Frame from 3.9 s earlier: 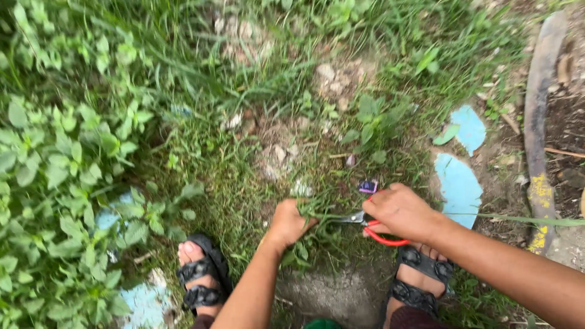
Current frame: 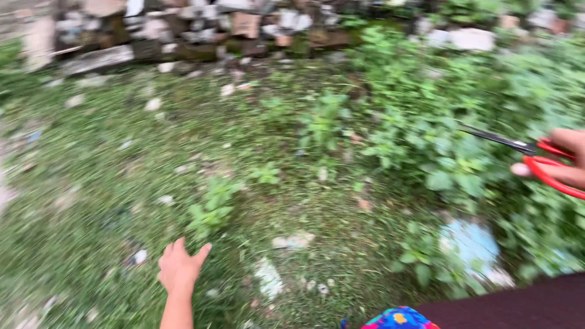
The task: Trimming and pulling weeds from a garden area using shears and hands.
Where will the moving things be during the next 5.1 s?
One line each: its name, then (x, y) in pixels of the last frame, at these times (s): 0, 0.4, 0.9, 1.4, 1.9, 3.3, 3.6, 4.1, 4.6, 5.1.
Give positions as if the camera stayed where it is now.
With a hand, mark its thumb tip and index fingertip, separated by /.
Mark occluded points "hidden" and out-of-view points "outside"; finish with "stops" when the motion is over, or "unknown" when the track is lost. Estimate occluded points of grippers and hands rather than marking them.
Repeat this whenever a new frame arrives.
red-handled shears: (537, 154) outside outside outside outside outside outside outside outside outside
left hand: (208, 247)/(182, 242) (365, 190)/(354, 196) outside outside outside outside outside outside outside outside
right hand: (523, 174)/(552, 164) outside outside outside outside outside outside outside outside outside

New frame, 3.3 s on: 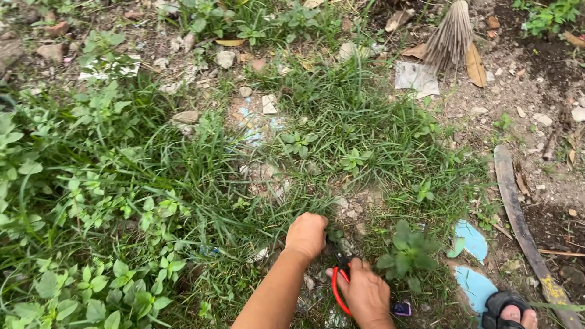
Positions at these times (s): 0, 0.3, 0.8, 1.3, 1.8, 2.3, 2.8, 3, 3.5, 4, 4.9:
red-handled shears: (343, 268) (359, 264) (382, 215) (355, 225) (348, 228) (342, 221) (364, 225) (350, 229) (379, 224) (360, 235) (348, 228)
bunch of grass blades: (320, 212) (311, 215) (305, 204) (309, 214) (305, 218) (305, 218) (298, 222) (301, 218) (312, 243) (307, 230) (281, 217)
left hand: (317, 236)/(317, 233) (299, 227)/(308, 228) (307, 218)/(310, 211) (306, 219)/(306, 217) (300, 222)/(299, 221) (302, 223)/(302, 224) (298, 228)/(295, 229) (300, 224)/(297, 225) (321, 271)/(304, 233) (301, 236)/(307, 227) (280, 226)/(279, 221)
right hand: (337, 274)/(355, 271) (361, 269)/(368, 273) (383, 222)/(390, 201) (359, 230)/(363, 216) (349, 235)/(353, 217) (335, 233)/(345, 210) (361, 243)/(367, 213) (354, 238)/(357, 216) (381, 243)/(384, 208) (364, 243)/(367, 224) (346, 240)/(354, 219)

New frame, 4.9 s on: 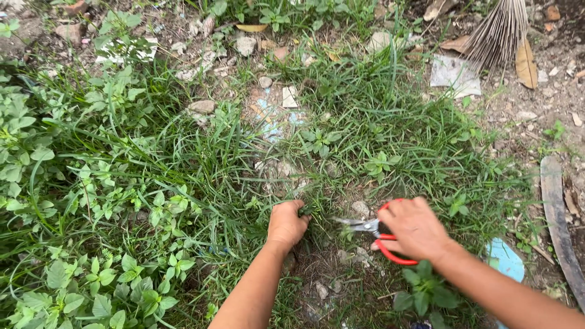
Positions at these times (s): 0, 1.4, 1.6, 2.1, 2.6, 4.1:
red-handled shears: (378, 229) (360, 203) (371, 207) (358, 193) (357, 203) (379, 216)
bunch of grass blades: (309, 210) (326, 186) (319, 188) (312, 184) (307, 188) (315, 226)
left hand: (307, 218)/(306, 214) (317, 193)/(319, 187) (311, 194)/(315, 188) (308, 192)/(311, 185) (303, 194)/(305, 188) (304, 237)/(314, 222)
right hand: (375, 241)/(385, 221) (354, 206)/(369, 193) (367, 212)/(380, 202) (355, 199)/(368, 188) (356, 212)/(369, 197) (370, 232)/(398, 219)

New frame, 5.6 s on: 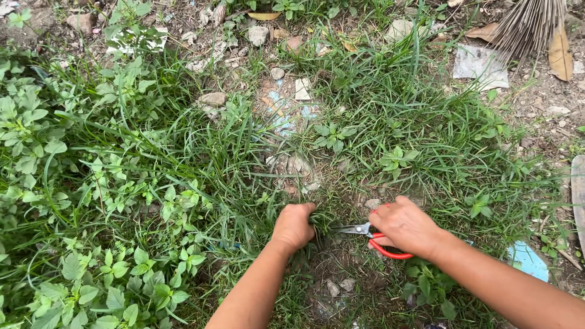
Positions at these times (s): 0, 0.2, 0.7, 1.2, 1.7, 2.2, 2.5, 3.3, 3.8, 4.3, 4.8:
red-handled shears: (373, 232) (372, 228) (374, 227) (357, 227) (361, 224) (346, 224) (364, 232) (336, 237) (339, 241) (351, 226) (359, 227)
bunch of grass blades: (317, 219) (314, 216) (317, 223) (306, 211) (301, 209) (298, 209) (298, 213) (298, 221) (295, 220) (289, 217) (286, 217)
left hand: (307, 225)/(315, 215) (309, 226)/(312, 215) (302, 232)/(310, 221) (292, 215)/(303, 206) (293, 217)/(298, 211) (292, 217)/(298, 211) (290, 220)/(298, 214) (286, 229)/(296, 220) (288, 229)/(292, 220) (288, 229)/(288, 221) (286, 229)/(287, 221)
right hand: (373, 242)/(379, 222) (367, 244)/(378, 213) (372, 235)/(382, 222) (360, 239)/(366, 215) (365, 235)/(372, 215) (343, 234)/(352, 220) (367, 249)/(370, 221) (338, 248)/(344, 229) (341, 253)/(347, 230) (352, 239)/(357, 214) (358, 241)/(367, 217)

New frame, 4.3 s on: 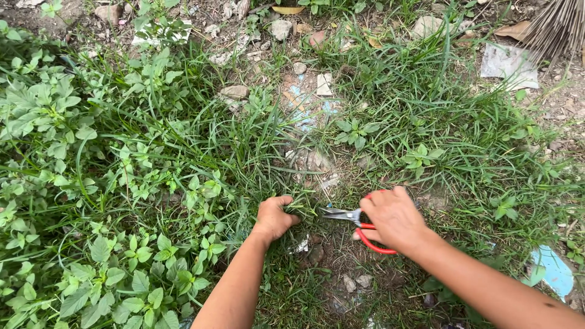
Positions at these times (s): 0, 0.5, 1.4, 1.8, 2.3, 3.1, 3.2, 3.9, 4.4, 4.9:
red-handled shears: (360, 219) (368, 221) (337, 230) (353, 230) (342, 224) (357, 234) (354, 240) (362, 239) (333, 240) (341, 236)
bunch of grass blades: (297, 207) (295, 208) (297, 217) (290, 219) (287, 216) (283, 224) (282, 224) (275, 216) (288, 221) (267, 213)
left hand: (296, 219)/(296, 211) (294, 219)/(295, 211) (287, 230)/(289, 225) (286, 232)/(288, 224) (288, 230)/(286, 219) (281, 237)/(282, 223) (283, 239)/(273, 214) (271, 233)/(272, 209) (292, 234)/(281, 213) (264, 223)/(260, 204)
right hand: (361, 232)/(366, 207) (366, 235)/(377, 212) (337, 241)/(343, 218) (353, 239)/(360, 224) (347, 233)/(351, 214) (359, 244)/(365, 224) (352, 261)/(367, 229) (357, 259)/(376, 233) (331, 254)/(345, 233) (333, 256)/(352, 228)

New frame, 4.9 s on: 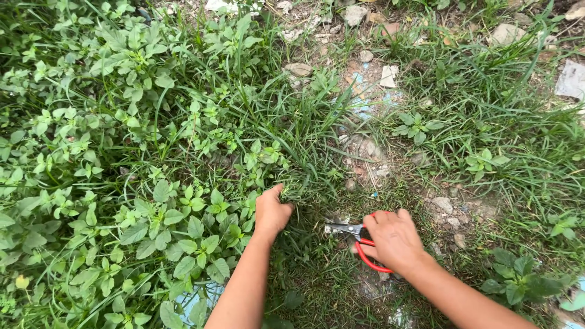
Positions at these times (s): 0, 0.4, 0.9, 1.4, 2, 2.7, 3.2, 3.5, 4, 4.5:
red-handled shears: (361, 234) (374, 236) (377, 242) (373, 243) (365, 236) (355, 229) (347, 223) (332, 216) (355, 226) (337, 224)
bunch of grass blades: (292, 197) (307, 211) (321, 232) (309, 221) (293, 213) (279, 224) (277, 219) (277, 215) (274, 216) (266, 218)
left hand: (287, 207)/(286, 188) (322, 232)/(298, 213) (308, 241)/(316, 224) (306, 232)/(307, 223) (294, 223)/(297, 207) (289, 212)/(281, 198) (287, 209)/(276, 196) (287, 202)/(275, 194) (283, 205)/(273, 195) (277, 207)/(268, 197)
right hand: (351, 252)/(374, 227) (366, 256)/(387, 231) (371, 263)/(386, 231) (368, 262)/(387, 233) (357, 256)/(377, 228) (356, 242)/(363, 218) (347, 234)/(355, 218) (329, 228)/(339, 207) (354, 241)/(364, 217) (334, 233)/(344, 218)

